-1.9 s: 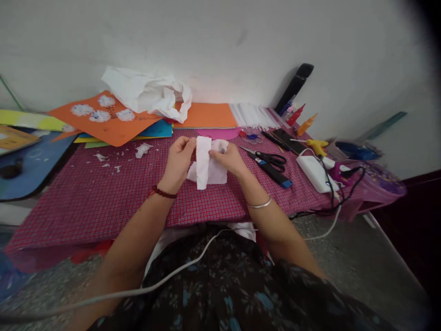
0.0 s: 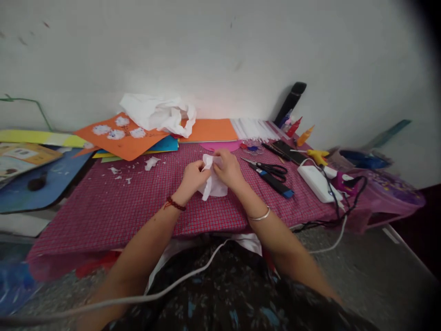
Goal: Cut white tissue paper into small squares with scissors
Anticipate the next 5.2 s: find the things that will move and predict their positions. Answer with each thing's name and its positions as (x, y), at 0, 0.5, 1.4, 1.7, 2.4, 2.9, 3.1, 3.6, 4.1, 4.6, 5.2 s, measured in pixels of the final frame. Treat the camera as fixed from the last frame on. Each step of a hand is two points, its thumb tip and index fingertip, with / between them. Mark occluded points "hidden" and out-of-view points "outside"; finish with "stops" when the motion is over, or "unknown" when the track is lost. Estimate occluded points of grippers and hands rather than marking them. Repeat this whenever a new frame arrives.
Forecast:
white tissue paper sheet: (213, 180) (212, 182) (207, 175) (208, 176) (212, 176) (216, 178) (216, 181) (214, 178) (217, 180) (212, 165) (216, 169)
left hand: (207, 171)/(203, 174) (210, 174)/(208, 174) (203, 168)/(200, 170) (203, 169)/(200, 171) (206, 172)/(200, 173) (208, 176)/(203, 177) (215, 173)/(210, 177) (208, 165)/(207, 171) (215, 171)/(212, 177) (206, 158)/(208, 160) (213, 159)/(216, 172)
right hand: (216, 163)/(210, 155) (214, 165)/(209, 162) (213, 162)/(210, 164) (212, 163)/(210, 154) (213, 161)/(216, 163) (214, 160)/(213, 160) (211, 164)/(214, 167) (213, 162)/(216, 164) (213, 161)/(219, 164) (218, 154)/(223, 157) (218, 162)/(225, 162)

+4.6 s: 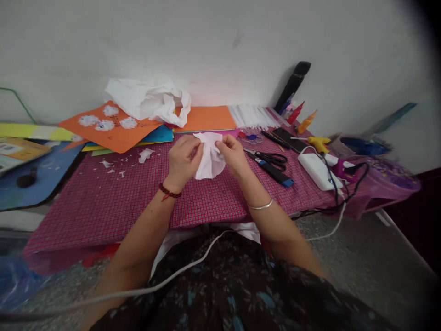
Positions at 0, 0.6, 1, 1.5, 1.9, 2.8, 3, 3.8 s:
left hand: (202, 148)/(204, 150) (210, 149)/(213, 163) (209, 158)/(210, 159) (215, 165)/(211, 169) (212, 160)/(207, 166) (192, 148)/(187, 152) (196, 149)/(191, 154) (198, 146)/(192, 141)
right hand: (215, 143)/(221, 146) (215, 152)/(222, 151) (216, 153)/(221, 152) (209, 158)/(222, 157) (213, 154)/(222, 155) (222, 146)/(225, 147) (217, 147)/(218, 139) (209, 153)/(211, 159)

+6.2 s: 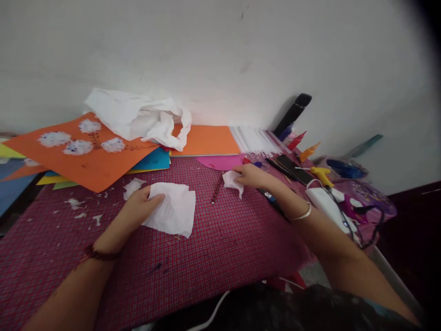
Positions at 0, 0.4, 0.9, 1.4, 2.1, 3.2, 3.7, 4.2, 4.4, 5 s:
white tissue paper sheet: (170, 208) (168, 207) (195, 236) (194, 240) (200, 224) (202, 228) (202, 229) stops
small white tissue scrap: (233, 181) (214, 133) (209, 142) stops
left hand: (166, 197)/(165, 196) (156, 188)/(161, 187) (193, 208)/(196, 197) (194, 220)/(194, 219) (209, 204)/(211, 203) (207, 207)/(206, 210) (206, 210)/(208, 214) stops
right hand: (238, 181)/(233, 178) (216, 148)/(212, 130) (201, 217)/(204, 212) (206, 208)/(210, 208) (209, 207)/(210, 204) (210, 205)/(211, 206) (210, 205)/(213, 207) stops

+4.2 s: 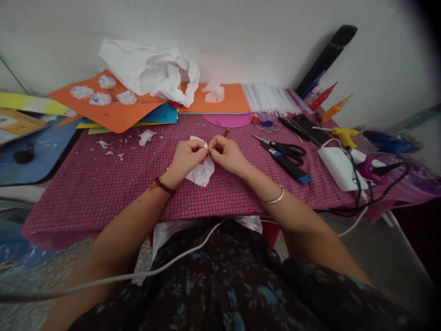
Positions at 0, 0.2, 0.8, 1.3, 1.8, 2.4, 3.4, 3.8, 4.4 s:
right hand: (209, 151)/(211, 152) (209, 149)/(211, 151) (210, 149)/(213, 150) (210, 149)/(213, 150) (210, 149)/(212, 150) (212, 151)/(212, 146) (212, 151)/(211, 149) (209, 156)/(203, 148) (210, 150)/(213, 150)

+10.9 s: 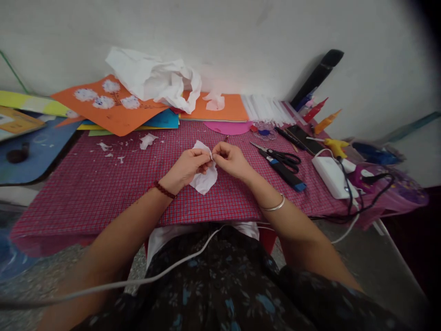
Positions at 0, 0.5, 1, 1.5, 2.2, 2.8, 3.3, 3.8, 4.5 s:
right hand: (213, 156)/(214, 157) (212, 159)/(211, 158) (212, 158)/(211, 157) (213, 159)/(213, 157) (214, 158)/(213, 156) (214, 162)/(216, 164) (218, 165)/(217, 168) (217, 160)/(218, 161) (217, 164)/(217, 163)

